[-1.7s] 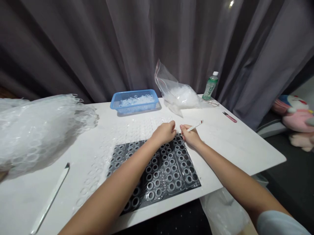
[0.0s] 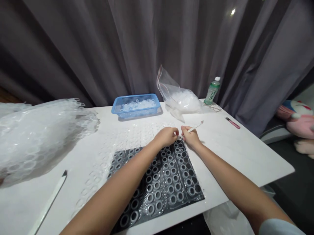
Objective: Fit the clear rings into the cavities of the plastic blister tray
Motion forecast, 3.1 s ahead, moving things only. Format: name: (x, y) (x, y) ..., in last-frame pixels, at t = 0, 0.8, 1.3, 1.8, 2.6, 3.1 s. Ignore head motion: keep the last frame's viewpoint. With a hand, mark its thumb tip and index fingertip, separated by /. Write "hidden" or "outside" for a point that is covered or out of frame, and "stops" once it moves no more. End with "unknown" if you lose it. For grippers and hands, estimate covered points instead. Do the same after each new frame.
white pen-shaped craft tool: (194, 128) (192, 128) (190, 127) (189, 121) (186, 121) (187, 123)
left hand: (175, 136)/(177, 136) (176, 131)/(175, 132) (177, 133)/(176, 135) (172, 129)/(172, 127) (170, 120)/(171, 124) (172, 115)/(172, 121)
right hand: (181, 126)/(182, 135) (180, 125)/(180, 133) (179, 125)/(180, 134) (179, 120)/(178, 128) stops

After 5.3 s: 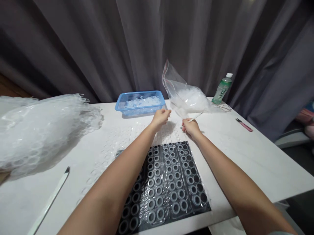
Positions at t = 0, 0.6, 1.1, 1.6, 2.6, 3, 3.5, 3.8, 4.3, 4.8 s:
white pen-shaped craft tool: (194, 119) (190, 118) (190, 116) (188, 118) (193, 118) (196, 119) (196, 119) (193, 121) (190, 118) (188, 122)
left hand: (172, 111)/(172, 116) (177, 126)/(178, 126) (172, 111)/(171, 115) (177, 123)/(176, 122) (175, 120)/(176, 121) (176, 118)/(175, 119) (177, 118)/(175, 119) (177, 119)/(176, 120) (179, 123)/(178, 124) unknown
right hand: (183, 120)/(182, 125) (181, 117)/(180, 124) (182, 116)/(180, 121) (180, 116)/(179, 122) (182, 113)/(180, 119) (184, 112)/(182, 118) (184, 111)/(182, 118) (182, 113)/(181, 121) (181, 116)/(180, 122) (178, 117)/(178, 124)

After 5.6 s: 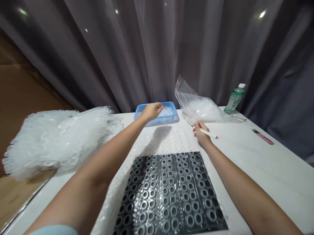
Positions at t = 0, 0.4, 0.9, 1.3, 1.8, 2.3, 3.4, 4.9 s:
white pen-shaped craft tool: (206, 133) (290, 183) outside outside (258, 222) (253, 216) (244, 201) (232, 184)
left hand: (163, 110)/(162, 112) (211, 221)/(203, 217) (215, 219)/(215, 217) (217, 216)/(213, 217) (213, 206)/(209, 203) (217, 192)/(212, 196) (206, 186)/(204, 188) (205, 177)/(203, 179)
right hand: (196, 122)/(195, 127) (235, 159)/(235, 176) (229, 204)/(241, 228) (227, 206)/(242, 231) (225, 195)/(233, 216) (222, 193)/(231, 213) (217, 181)/(224, 198) (210, 171)/(214, 182)

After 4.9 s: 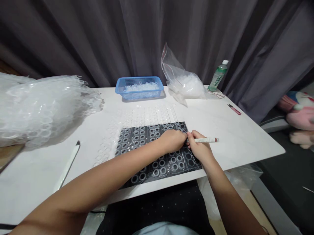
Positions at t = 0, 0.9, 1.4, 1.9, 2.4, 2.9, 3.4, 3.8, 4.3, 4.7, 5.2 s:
white pen-shaped craft tool: (203, 140) (201, 136) (198, 135) (198, 124) (198, 125) (196, 120) (195, 118) (193, 122) (193, 117) (191, 114) (188, 112)
left hand: (184, 139)/(182, 142) (184, 135)/(181, 137) (178, 121)/(178, 126) (176, 126)/(176, 126) (178, 128)/(178, 132) (176, 125)/(177, 124) (173, 109)/(172, 114) (175, 124)/(177, 122) (168, 109)/(169, 113) (173, 119)/(175, 119) (171, 107)/(171, 110)
right hand: (188, 133)/(190, 142) (187, 128)/(187, 137) (185, 128)/(188, 136) (184, 122)/(187, 130) (183, 124)/(188, 131) (181, 119)/(185, 126) (182, 119)/(186, 126) (180, 117)/(183, 124) (180, 115)/(183, 121) (180, 114)/(183, 119) (179, 113)/(182, 119)

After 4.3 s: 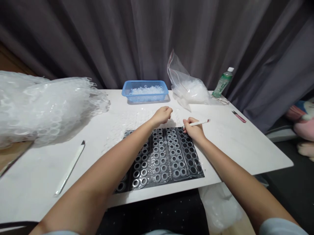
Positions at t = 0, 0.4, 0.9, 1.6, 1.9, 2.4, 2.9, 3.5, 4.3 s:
white pen-shaped craft tool: (198, 123) (196, 120) (193, 117) (192, 117) (194, 113) (191, 112) (191, 109) (191, 107) (187, 107)
left hand: (173, 112)/(173, 117) (178, 123)/(179, 123) (176, 111)/(176, 114) (177, 120)/(177, 122) (174, 105)/(171, 108) (176, 118)/(176, 117) (169, 97)/(170, 102) (171, 100)/(172, 99) (172, 113)/(171, 113)
right hand: (185, 120)/(188, 126) (184, 118)/(187, 124) (183, 117)/(186, 123) (181, 115)/(184, 121) (181, 112)/(184, 116) (180, 112)/(183, 117) (180, 110)/(182, 113) (182, 105)/(183, 110) (179, 109)/(182, 113)

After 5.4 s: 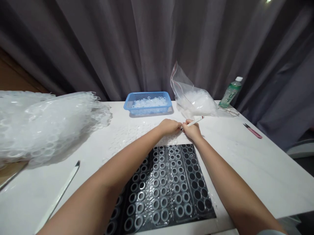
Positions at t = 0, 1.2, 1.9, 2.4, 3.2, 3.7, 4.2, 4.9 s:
white pen-shaped craft tool: (193, 122) (194, 121) (194, 121) (196, 121) (194, 123) (193, 122) (192, 122) (187, 125)
left hand: (179, 129)/(178, 130) (152, 95)/(155, 92) (179, 125)/(180, 126) (178, 126)/(179, 126) (178, 127)/(180, 126) (173, 119)/(175, 118) (177, 123)/(178, 124) (151, 99)/(152, 96)
right hand: (184, 124)/(186, 128) (182, 117)/(185, 122) (184, 123)/(187, 124) (184, 122)/(187, 124) (183, 123)/(187, 125) (182, 119)/(186, 123) (181, 121)/(186, 124) (175, 123)/(180, 125)

